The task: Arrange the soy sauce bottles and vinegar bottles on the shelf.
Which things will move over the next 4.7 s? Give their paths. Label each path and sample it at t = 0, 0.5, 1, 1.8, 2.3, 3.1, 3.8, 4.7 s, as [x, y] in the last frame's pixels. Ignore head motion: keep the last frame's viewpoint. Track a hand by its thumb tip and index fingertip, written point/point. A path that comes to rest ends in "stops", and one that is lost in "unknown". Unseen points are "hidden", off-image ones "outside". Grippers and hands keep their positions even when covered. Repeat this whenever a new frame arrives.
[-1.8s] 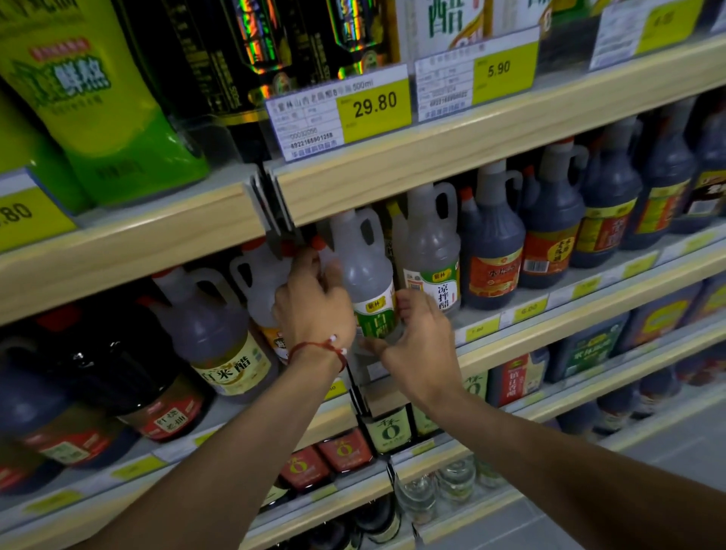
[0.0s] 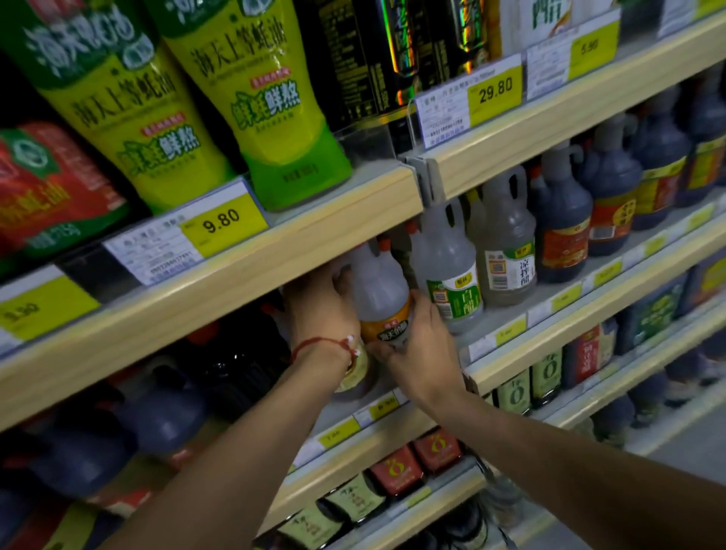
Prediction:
rice vinegar jug with pale yellow label: [347, 357] [347, 357] [337, 350] [322, 339] [321, 334] [321, 334] [321, 342] [321, 342]
right hand: [370, 344]/[406, 292] [376, 346]/[405, 305] [379, 350]/[405, 305] [341, 391]/[352, 341] [328, 382]/[358, 341] [330, 380]/[360, 341] [355, 418]/[360, 393] outside

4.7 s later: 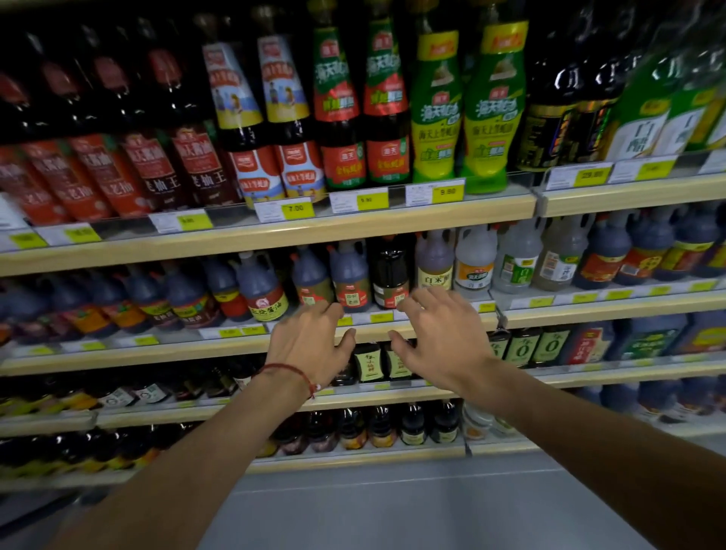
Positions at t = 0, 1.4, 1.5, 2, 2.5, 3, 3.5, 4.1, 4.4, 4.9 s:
soy sauce jug with gold cap, red and pale yellow label: [262, 289] [262, 289] [262, 289] [262, 289] [262, 289] [262, 289] [262, 289] [265, 280] [277, 277] [276, 274]
left hand: [353, 326]/[339, 316] [299, 270]/[294, 252] [301, 268]/[297, 258] [303, 269]/[295, 264] [305, 269]/[296, 265] [305, 267]/[298, 265] [254, 287]/[253, 276] [253, 291]/[243, 271] [266, 286]/[255, 264] [265, 282]/[256, 261]
right hand: [395, 331]/[411, 316] [306, 304]/[328, 279] [305, 304]/[327, 280] [295, 301]/[326, 282] [307, 302]/[328, 290] [313, 302]/[332, 287] [291, 318]/[306, 306] [257, 308]/[284, 289] [266, 303]/[292, 291] [268, 301]/[293, 289]

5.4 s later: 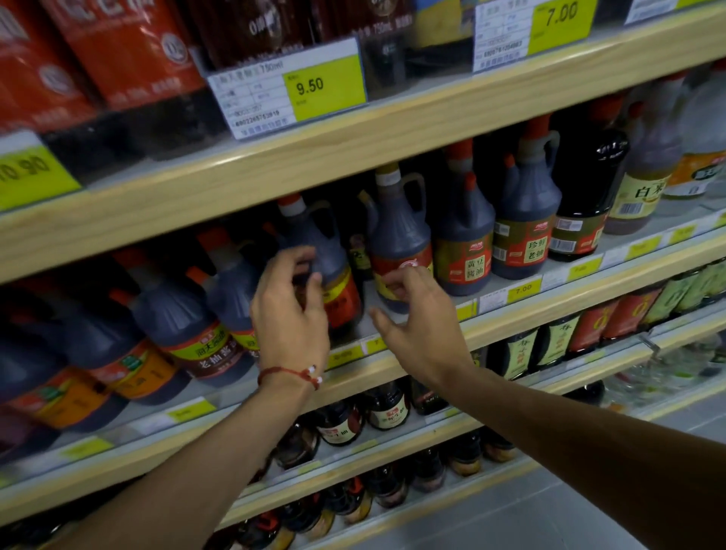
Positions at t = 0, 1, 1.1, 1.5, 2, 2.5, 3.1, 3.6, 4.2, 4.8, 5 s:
soy sauce jug with red and yellow label: [320, 269] [327, 263] [328, 263] [332, 259] [337, 260] stops
soy sauce jug with green and brown label: [238, 297] [238, 297] [238, 297] [238, 297] [238, 297] [238, 297] [256, 302] [273, 285] stops
soy sauce jug with green and brown label: [187, 325] [187, 325] [187, 325] [187, 325] [187, 325] [187, 325] [187, 325] [187, 325] [187, 325] [185, 315] [188, 311]
left hand: [312, 275]/[310, 251] [285, 272]/[278, 212] [284, 275]/[278, 212] [327, 266]/[279, 217] [333, 267]/[287, 230] [295, 301]/[283, 259] [241, 301]/[212, 275] [256, 282]/[228, 257] [198, 329]/[178, 297] [185, 336]/[148, 299] [191, 325]/[152, 297]
right hand: [371, 308]/[385, 282] [321, 315]/[358, 272] [324, 315]/[357, 274] [325, 314]/[358, 278] [338, 316]/[369, 283] [336, 329]/[351, 305] [254, 355]/[292, 306] [270, 335]/[302, 302] [260, 357]/[275, 324] [202, 367]/[231, 330] [203, 363]/[236, 330]

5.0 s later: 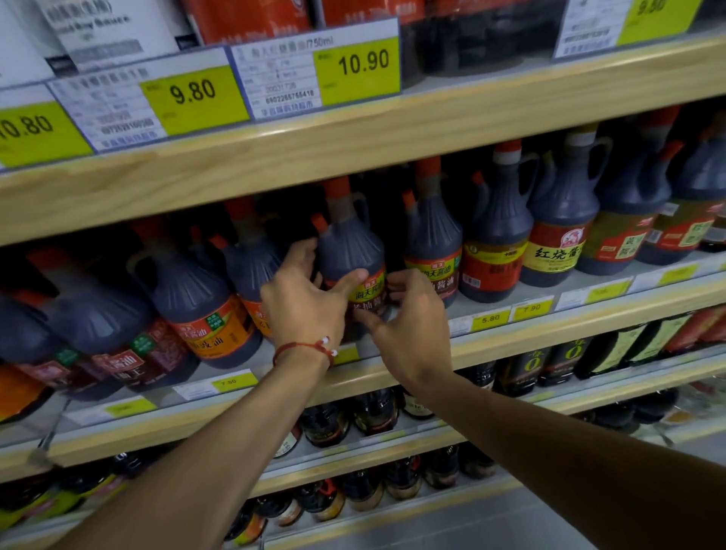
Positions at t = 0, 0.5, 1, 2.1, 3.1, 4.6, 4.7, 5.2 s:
soy sauce jug with orange label: [254, 270] [254, 270] [254, 270] [275, 278] [299, 267] stops
soy sauce jug with orange label: [200, 303] [200, 303] [200, 303] [200, 303] [200, 303] [213, 291] [221, 287] [225, 280]
left hand: [365, 269]/[323, 237] [366, 260]/[334, 237] [355, 261]/[333, 232] [236, 286]/[204, 241] [288, 295]/[250, 244] [198, 308]/[150, 256] [206, 305]/[157, 252] [217, 294]/[163, 244]
right hand: [357, 311]/[389, 282] [363, 314]/[391, 277] [376, 311]/[391, 274] [283, 338]/[313, 297] [293, 325]/[326, 287] [209, 350]/[248, 303] [218, 347]/[255, 302] [240, 344]/[257, 295]

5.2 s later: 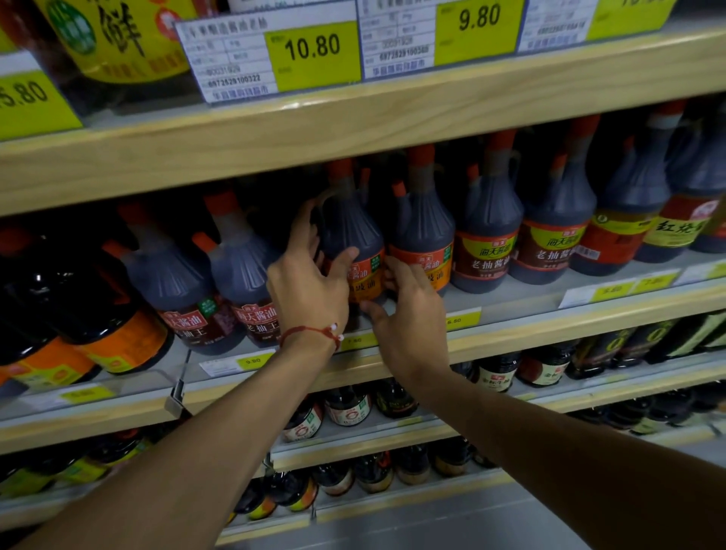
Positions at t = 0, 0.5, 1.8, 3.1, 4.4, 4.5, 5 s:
soy sauce jug with maroon label: [244, 274] [244, 274] [256, 274] [277, 257] [270, 258] stops
soy sauce jug with maroon label: [176, 289] [176, 289] [176, 289] [176, 289] [169, 281] [167, 282] [161, 285]
left hand: [355, 252]/[307, 200] [341, 236]/[313, 208] [235, 294]/[200, 260] [246, 289]/[229, 254] [188, 307]/[143, 284] [186, 307]/[138, 284] [177, 310]/[132, 287]
right hand: [364, 304]/[382, 258] [358, 300]/[382, 255] [286, 336]/[304, 296] [287, 324]/[302, 296] [237, 334]/[225, 288] [237, 337]/[225, 289] [232, 339]/[226, 285]

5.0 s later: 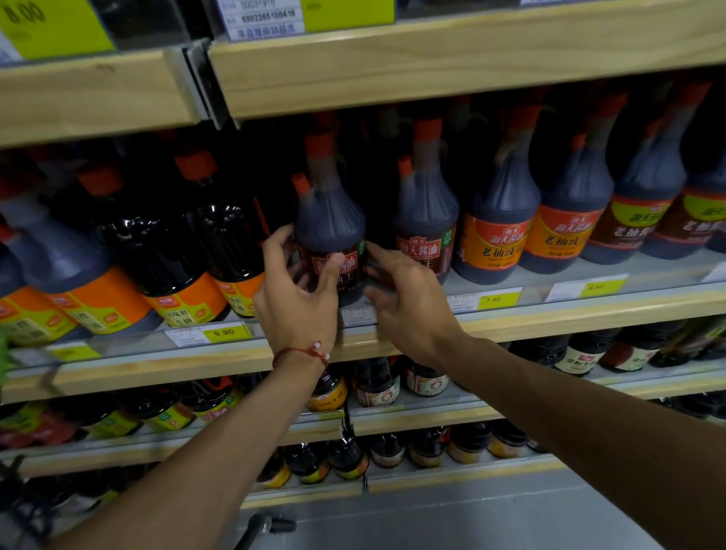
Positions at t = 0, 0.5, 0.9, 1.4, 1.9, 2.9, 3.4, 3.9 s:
soy sauce jug with maroon label: [330, 225] [349, 222] [345, 219] [344, 218] [344, 202] stops
left hand: [339, 252]/[294, 226] [355, 251]/[310, 226] [354, 248]/[306, 222] [345, 259]/[307, 229] [362, 268]/[345, 242] [411, 247]/[384, 218] [425, 201]/[394, 168] [416, 186]/[395, 176]
right hand: [373, 289]/[369, 236] [384, 288]/[385, 239] [383, 284]/[378, 239] [359, 276]/[374, 243] [409, 289]/[431, 256] [416, 273]/[450, 228] [413, 269]/[446, 232] [406, 271]/[452, 229]

